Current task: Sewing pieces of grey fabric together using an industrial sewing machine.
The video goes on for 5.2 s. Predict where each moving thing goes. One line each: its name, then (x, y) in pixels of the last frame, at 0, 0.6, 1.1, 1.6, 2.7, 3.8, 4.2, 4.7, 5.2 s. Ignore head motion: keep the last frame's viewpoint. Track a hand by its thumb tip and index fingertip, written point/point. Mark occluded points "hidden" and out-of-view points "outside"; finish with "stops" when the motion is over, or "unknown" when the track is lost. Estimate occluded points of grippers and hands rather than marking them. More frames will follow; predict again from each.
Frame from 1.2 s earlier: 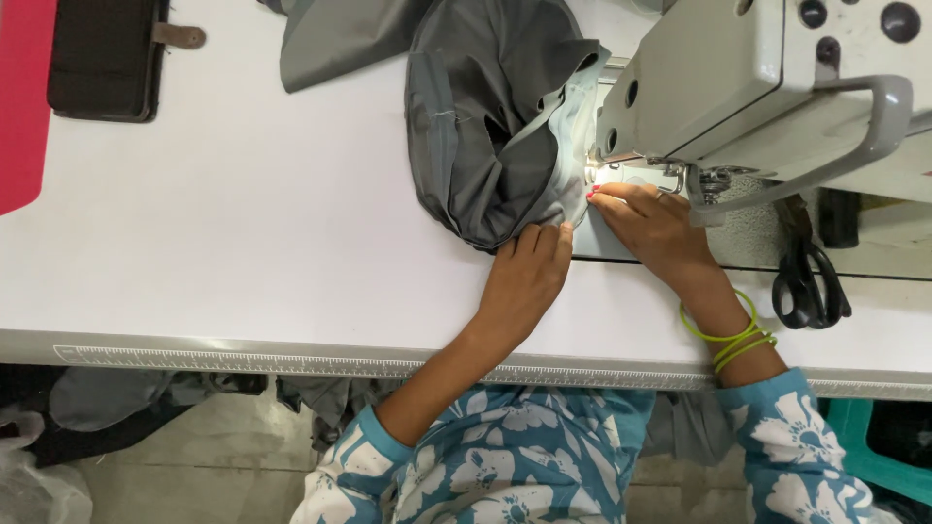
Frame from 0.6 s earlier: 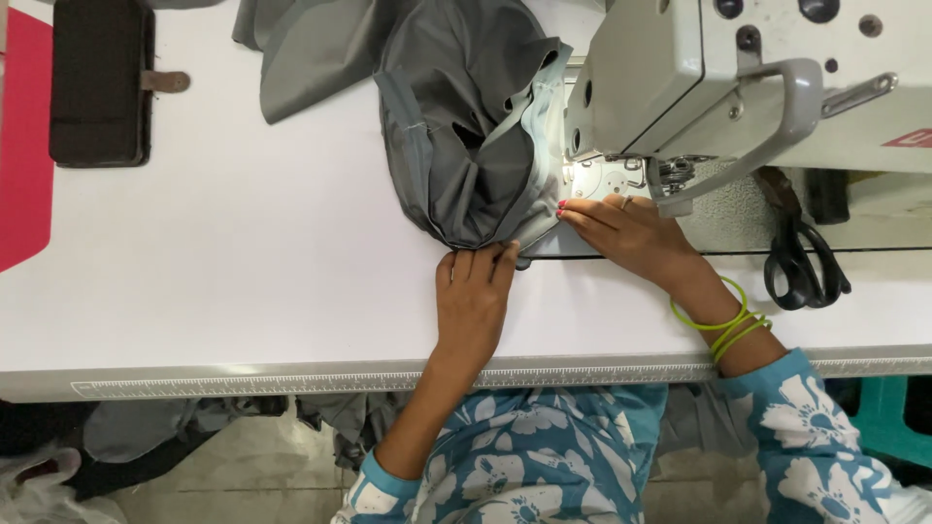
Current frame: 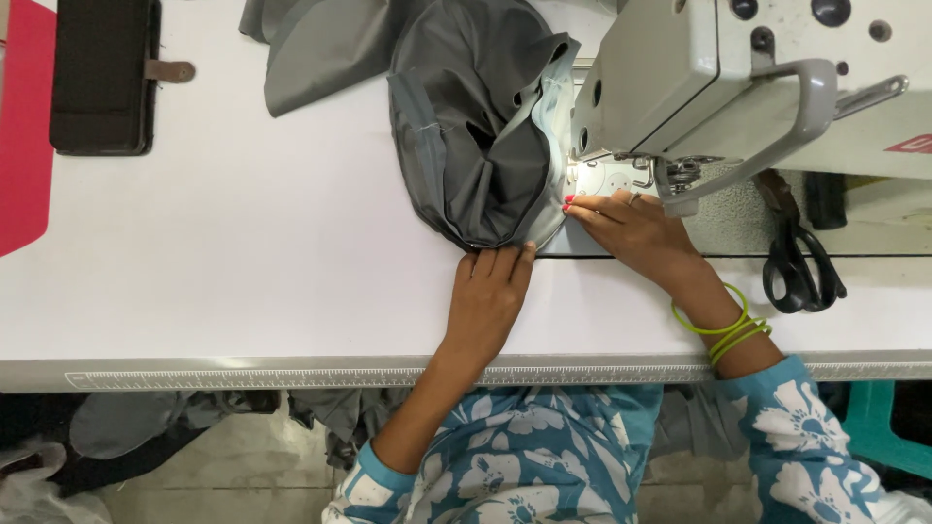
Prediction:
round grey fabric piece with piped edge: (481, 125) (479, 115) (474, 122) (459, 130) (449, 135) (427, 160) (419, 129) (413, 115) (407, 118)
left hand: (518, 275)/(528, 241) (540, 262)/(555, 234) (516, 229)/(538, 184) (526, 230)/(534, 178) (535, 212)/(527, 175) (517, 188)/(517, 152) (499, 154)/(506, 123) (502, 134)/(501, 108) (533, 173)/(510, 110)
right hand: (589, 223)/(570, 206) (583, 224)/(569, 211) (575, 234)/(555, 221) (578, 227)/(556, 212) (581, 227)/(560, 214) (582, 214)/(570, 195) (578, 234)/(569, 213) (593, 271)/(594, 244) (594, 276)/(602, 240)

